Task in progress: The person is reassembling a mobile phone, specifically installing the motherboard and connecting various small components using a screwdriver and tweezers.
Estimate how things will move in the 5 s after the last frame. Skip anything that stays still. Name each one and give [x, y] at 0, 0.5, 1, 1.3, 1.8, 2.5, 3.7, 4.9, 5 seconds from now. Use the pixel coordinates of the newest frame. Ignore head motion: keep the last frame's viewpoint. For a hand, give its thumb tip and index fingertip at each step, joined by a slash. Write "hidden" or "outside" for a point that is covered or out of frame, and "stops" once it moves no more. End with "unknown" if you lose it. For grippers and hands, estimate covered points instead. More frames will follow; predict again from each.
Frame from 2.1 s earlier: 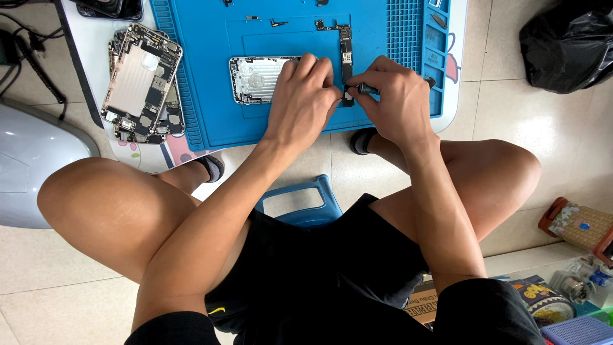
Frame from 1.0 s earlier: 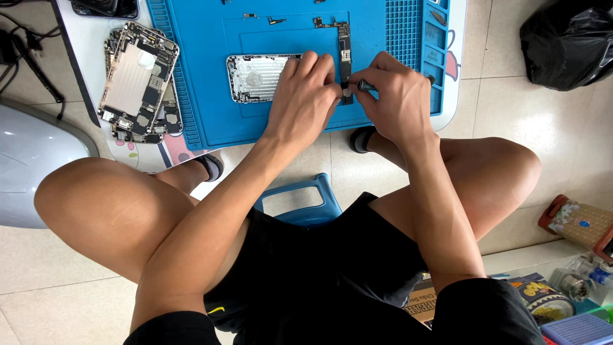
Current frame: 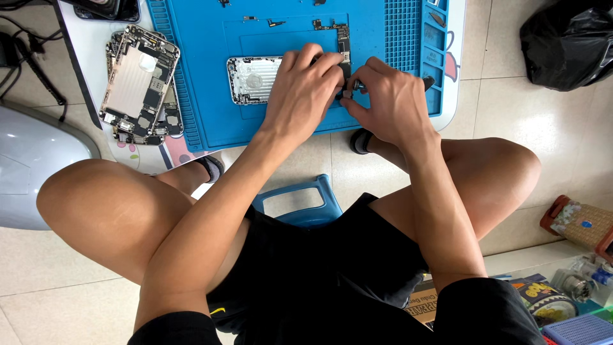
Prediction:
teal precision screwdriver: [358, 86] [378, 72] [356, 66] [353, 66] [354, 64] [379, 75] [359, 92] outside outside
left hand: [332, 80]/[330, 82] [344, 77]/[338, 75] [337, 73]/[330, 71] [336, 74]/[330, 73] [337, 76]/[330, 73] [343, 84]/[337, 81] [337, 81]/[328, 83] [338, 91]/[327, 89] [339, 91]/[327, 89]
right hand: [348, 93]/[356, 85] [366, 68]/[365, 65] [353, 59]/[345, 56] [350, 55]/[345, 55] [351, 59]/[344, 50] [360, 73]/[364, 69] [347, 90]/[347, 83] outside outside

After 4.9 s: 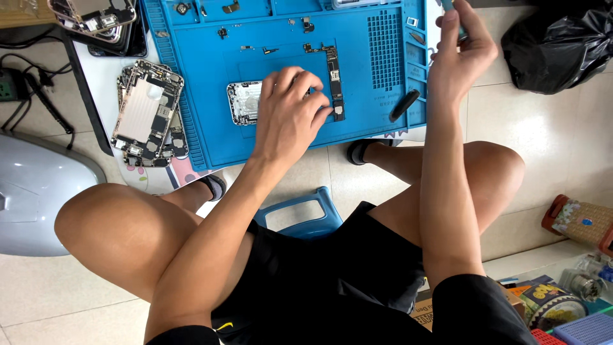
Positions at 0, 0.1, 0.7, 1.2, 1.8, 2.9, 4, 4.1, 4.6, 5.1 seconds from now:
teal precision screwdriver: [450, 11] [444, 12] [429, 5] [451, 7] stops
left hand: [331, 108]/[321, 107] [332, 108]/[320, 107] [322, 105]/[316, 109] [327, 107]/[324, 105] [332, 110]/[332, 113] [323, 116]/[327, 117] [320, 113]/[326, 114] [321, 116]/[327, 117] [320, 115]/[327, 111] [325, 113]/[331, 109]
right hand: [453, 13]/[452, 1] [445, 13]/outside [424, 2]/outside [351, 80]/[352, 74] [349, 105]/[341, 109] [332, 109]/[335, 114] [332, 108]/[331, 118] [334, 109]/[331, 120] [331, 106]/[331, 108] [333, 103]/[332, 110]

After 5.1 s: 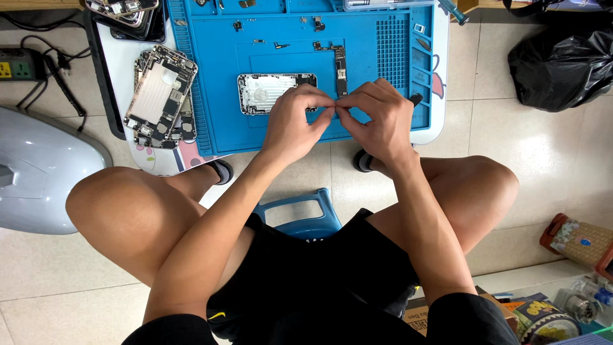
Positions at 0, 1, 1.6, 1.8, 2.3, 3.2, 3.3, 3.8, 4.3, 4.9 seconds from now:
left hand: [330, 109]/[337, 106] [343, 108]/[341, 112] [335, 108]/[336, 112] [333, 109]/[333, 113] [333, 105]/[331, 99] [313, 111]/[314, 113] [320, 117]/[315, 112] [326, 99]/[321, 102] [324, 102]/[324, 105] [327, 93]/[327, 96]
right hand: [339, 99]/[337, 105] [344, 106]/[343, 108] [343, 105]/[342, 113] [339, 105]/[340, 112] [352, 95]/[352, 101] [343, 90]/[350, 106] [346, 86]/[352, 106] [375, 86]/[376, 90] [399, 91]/[401, 96] [394, 96]/[401, 97]

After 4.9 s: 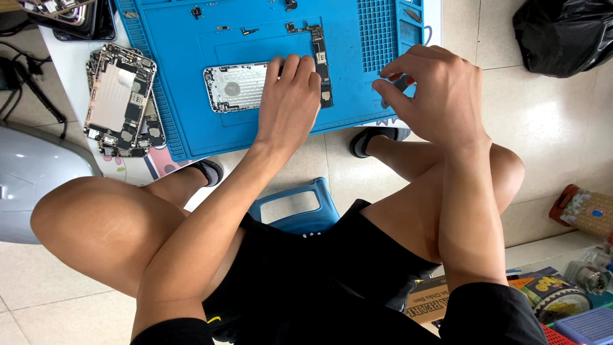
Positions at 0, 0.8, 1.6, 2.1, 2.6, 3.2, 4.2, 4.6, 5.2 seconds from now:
left hand: [304, 81]/[306, 84] [314, 87]/[311, 88] [315, 92]/[305, 84] [316, 97]/[307, 83] [311, 105]/[310, 92] [303, 123]/[300, 96] [313, 148]/[315, 104] stops
right hand: [377, 80]/[385, 80] [377, 83]/[384, 81] [371, 83]/[377, 82] [370, 83]/[378, 80] [396, 57]/[392, 60] outside [315, 80]/[325, 77] [304, 85]/[319, 78] [307, 81]/[320, 77]

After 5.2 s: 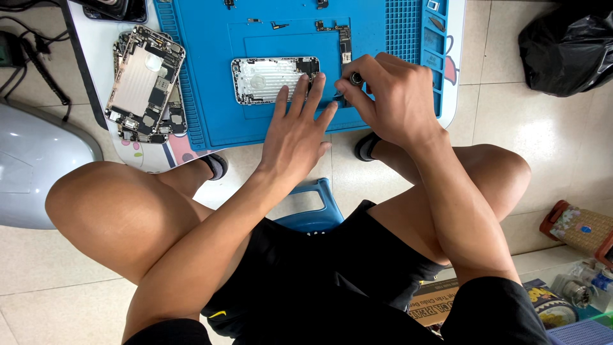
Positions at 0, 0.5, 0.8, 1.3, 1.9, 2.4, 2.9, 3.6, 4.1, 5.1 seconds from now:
teal precision screwdriver: [352, 81] [356, 73] [355, 72] [357, 66] [399, 53] [424, 48] [428, 48] stops
left hand: [328, 147]/[335, 103] [330, 134]/[328, 95] [329, 134]/[327, 92] [332, 132]/[330, 93] [332, 134]/[327, 94] [342, 129]/[331, 86] [350, 115]/[330, 80] [315, 84]/[326, 88] [323, 87]/[328, 90] [330, 80]/[328, 86]
right hand: [339, 79]/[351, 76] [343, 69]/[355, 70] [339, 69]/[362, 70] [345, 53]/[368, 66] [404, 26]/[412, 46] [437, 18]/[437, 38] [441, 16]/[444, 39] [445, 18]/[446, 41] [439, 20]/[442, 37] [437, 21]/[442, 38]

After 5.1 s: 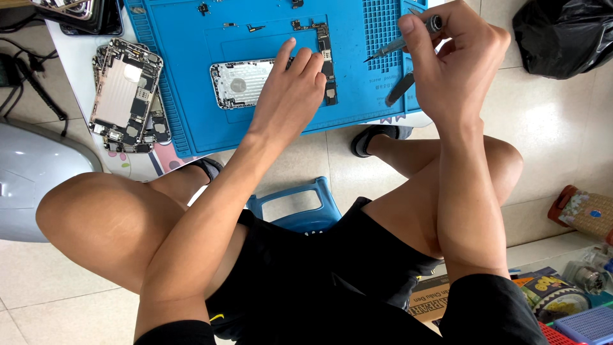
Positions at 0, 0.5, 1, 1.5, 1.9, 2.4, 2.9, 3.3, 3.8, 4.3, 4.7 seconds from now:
teal precision screwdriver: [402, 41] [402, 42] [402, 42] [402, 43] [363, 68] [337, 68] [336, 70] [334, 73] [336, 70] [340, 67] [348, 64]
left hand: [311, 79]/[311, 85] [311, 83]/[311, 88] [307, 82]/[309, 89] [304, 83]/[308, 87] [300, 80]/[303, 89] [298, 84]/[304, 86] [300, 83]/[304, 85] [302, 84]/[304, 87] [314, 98]/[309, 88] [319, 93]/[314, 86] [307, 81]/[306, 91]
right hand: [405, 13]/[414, 30] [406, 14]/[415, 27] [403, 13]/[413, 32] [406, 15]/[416, 35] [360, 49]/[369, 60] [322, 65]/[339, 68] [326, 60]/[343, 64] [320, 65]/[338, 68] [326, 59]/[341, 66] [331, 56]/[346, 62] [342, 51]/[355, 58]

